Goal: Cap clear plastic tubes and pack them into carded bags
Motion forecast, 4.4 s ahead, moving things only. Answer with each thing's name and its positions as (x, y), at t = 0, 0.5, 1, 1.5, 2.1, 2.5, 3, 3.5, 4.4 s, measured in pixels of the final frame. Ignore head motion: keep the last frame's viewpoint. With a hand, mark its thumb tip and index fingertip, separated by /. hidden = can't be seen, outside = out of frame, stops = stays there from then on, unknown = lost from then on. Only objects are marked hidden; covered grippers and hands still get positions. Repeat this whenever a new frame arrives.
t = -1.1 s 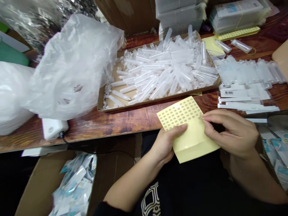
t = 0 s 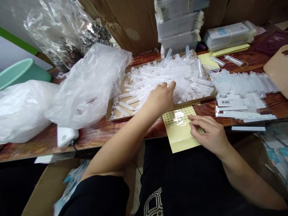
yellow sticker sheet: (182, 128) (176, 128) (176, 128) (176, 128) (176, 128) (176, 128) (176, 128) (183, 130) (178, 126)
clear plastic tube: hidden (152, 101) (169, 131) (170, 135) (175, 142) (175, 140) (179, 142) (261, 80) (209, 63)
clear plastic tube: hidden (147, 105) (160, 134) (157, 139) (165, 144) (165, 142) (170, 143) (175, 130) (189, 139)
left hand: (167, 98)/(172, 89) (157, 103)/(158, 95) (172, 137)/(175, 127) (169, 145)/(176, 139) (179, 149)/(183, 142) (178, 148)/(182, 144) (185, 152)/(185, 151) (181, 127)/(174, 133) (186, 132)/(191, 128)
right hand: (193, 125)/(189, 126) (192, 127)/(189, 128) (172, 154)/(169, 159) (189, 137)/(183, 139) (180, 148)/(172, 150) (184, 150)/(172, 150) (185, 148)/(173, 145) (242, 84)/(251, 67) (196, 132)/(192, 131)

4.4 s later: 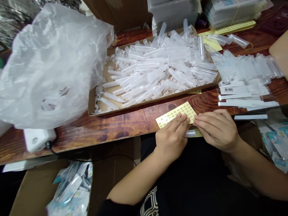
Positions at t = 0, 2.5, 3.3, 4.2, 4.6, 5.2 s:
clear plastic tube: (190, 133) (190, 135) (189, 126) (191, 132) (193, 133) (194, 133)
right hand: (198, 124)/(193, 123) (197, 128)/(195, 130) (204, 124)/(200, 122) (200, 128)/(198, 128) (201, 126)/(198, 127) (201, 128)/(196, 129)

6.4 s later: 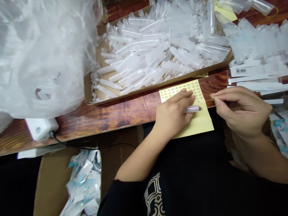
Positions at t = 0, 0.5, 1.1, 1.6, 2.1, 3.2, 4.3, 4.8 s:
yellow sticker sheet: (187, 109) (183, 104) (183, 102) (184, 102) (188, 111) (192, 113) (190, 113) (193, 115)
clear plastic tube: (192, 109) (187, 108) (186, 106) (185, 107) (238, 51) stops
left hand: (197, 108)/(196, 100) (189, 104)/(193, 99) (189, 103)/(193, 100) (195, 106)/(193, 104) (197, 108)/(193, 102) (194, 110)/(196, 107) (193, 111)/(196, 107) (193, 115)/(197, 106)
right hand: (213, 100)/(211, 100) (198, 106)/(193, 104) (195, 106)/(191, 107) (188, 109)/(185, 106) unknown

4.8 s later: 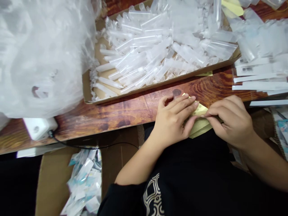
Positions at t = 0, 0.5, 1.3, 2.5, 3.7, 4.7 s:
yellow sticker sheet: (197, 115) (198, 110) (193, 102) stops
clear plastic tube: hidden hidden (152, 67) (194, 125) stops
left hand: (197, 115)/(201, 106) (195, 75)/(205, 77) (167, 71)/(158, 65) (192, 117)/(219, 100) (193, 116)/(221, 100) (205, 128)/(223, 101)
right hand: (207, 114)/(206, 118) (215, 114)/(214, 117) (214, 107)/(221, 111) (201, 125)/(206, 133) (194, 126)/(199, 122) (195, 129)/(199, 132)

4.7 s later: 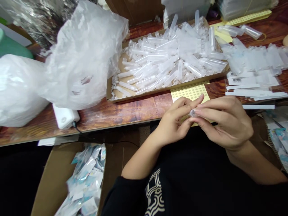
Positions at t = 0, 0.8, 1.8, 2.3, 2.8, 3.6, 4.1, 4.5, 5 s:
clear plastic tube: (234, 65) hidden hidden hidden hidden (229, 57) (227, 55) (247, 41) (243, 49)
clear plastic tube: (193, 113) (202, 116) hidden hidden hidden (159, 94) stops
left hand: (199, 117)/(210, 97) (205, 120)/(211, 94) unknown
right hand: (192, 118)/(194, 114) (199, 119)/(206, 115) (240, 86)/(249, 81) (219, 97)/(223, 96) (213, 103)/(214, 101) (231, 55)/(220, 49) (228, 55)/(219, 50) (238, 46)/(240, 41) (241, 59)/(243, 52)

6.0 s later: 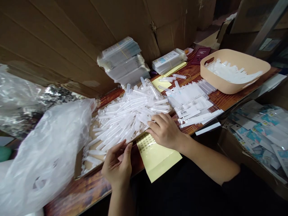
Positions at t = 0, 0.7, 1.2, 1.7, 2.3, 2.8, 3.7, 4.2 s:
clear plastic tube: (166, 80) (166, 80) (165, 80) (163, 80) (152, 111) hidden hidden hidden
clear plastic tube: (121, 158) (121, 157) (121, 157) (119, 159) (120, 158) (122, 157) (127, 155) (127, 154)
clear plastic tube: (171, 79) (171, 79) (171, 79) (171, 79) (171, 79) (171, 79) (167, 76) (177, 71)
right hand: (147, 129)/(149, 126) (162, 111)/(158, 112) (170, 85)/(169, 81) (163, 84)/(162, 80) (154, 111)/(153, 116) (162, 106)/(149, 107) (170, 77)/(167, 75) (173, 77)/(171, 73)

